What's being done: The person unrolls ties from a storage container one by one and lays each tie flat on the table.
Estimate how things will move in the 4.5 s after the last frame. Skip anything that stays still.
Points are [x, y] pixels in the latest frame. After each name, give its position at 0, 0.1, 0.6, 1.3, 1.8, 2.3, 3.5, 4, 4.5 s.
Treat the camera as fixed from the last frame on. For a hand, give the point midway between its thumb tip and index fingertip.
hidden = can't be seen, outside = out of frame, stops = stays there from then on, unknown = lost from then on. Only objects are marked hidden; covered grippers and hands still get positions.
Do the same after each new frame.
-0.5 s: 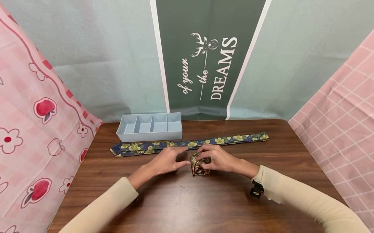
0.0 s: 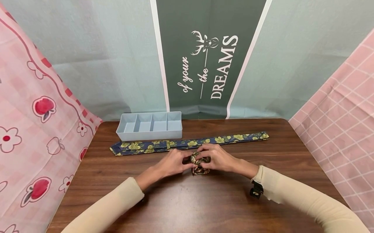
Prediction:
cream tie with red and green pattern: [200, 164] [200, 164] [200, 164] [199, 164] [201, 164] [204, 165] [208, 165] stops
left hand: [200, 163] [200, 163] [199, 161] [194, 167] [196, 168] [200, 167] [201, 168] [199, 167] [203, 166]
right hand: [202, 163] [202, 162] [203, 161] [210, 163] [211, 163] [215, 164] [225, 162] [229, 162] [230, 163]

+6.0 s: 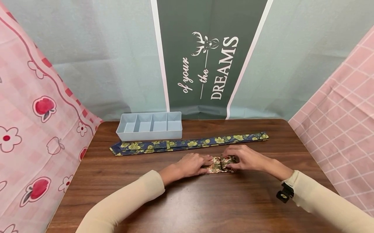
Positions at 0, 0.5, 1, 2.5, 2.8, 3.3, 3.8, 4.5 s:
cream tie with red and green pattern: [214, 164] [215, 164] [215, 164] [218, 163] [218, 163] [226, 164] [230, 163] [225, 162]
left hand: [216, 168] [211, 168] [209, 168] [209, 168] [211, 167] [230, 166] [232, 167] [227, 167]
right hand: [229, 163] [234, 162] [239, 163] [249, 160] [249, 161] [245, 161] [244, 159] [247, 160]

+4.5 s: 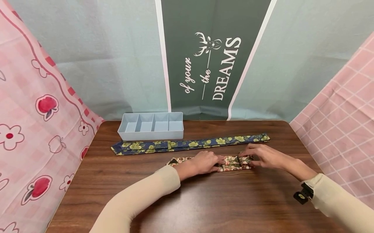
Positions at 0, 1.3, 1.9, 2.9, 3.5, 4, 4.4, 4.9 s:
cream tie with red and green pattern: [226, 163] [216, 163] [216, 163] [227, 162] [226, 162] [223, 161] [221, 161] [217, 162]
left hand: [228, 168] [218, 167] [218, 167] [231, 166] [229, 166] [224, 165] [222, 165] [219, 164]
right hand: [249, 161] [250, 160] [249, 163] [251, 160] [257, 161] [259, 160] stops

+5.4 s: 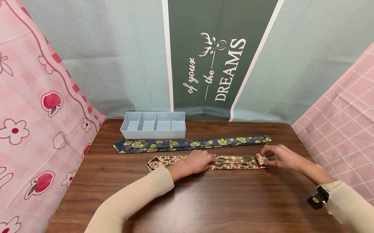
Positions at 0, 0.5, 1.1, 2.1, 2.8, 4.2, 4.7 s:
left hand: [220, 165] [230, 166] [225, 165] [216, 164] [218, 165] [226, 165] [221, 165]

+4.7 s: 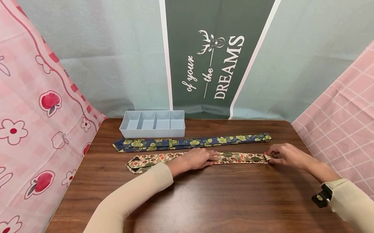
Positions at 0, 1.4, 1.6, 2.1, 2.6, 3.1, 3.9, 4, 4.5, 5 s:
left hand: [221, 163] [219, 162] [223, 161] [225, 163] [221, 162] [217, 162] [214, 162] stops
right hand: [273, 160] [277, 159] [276, 159] [276, 160] [276, 160] [275, 161] [279, 158] [279, 158] [283, 157] [284, 158]

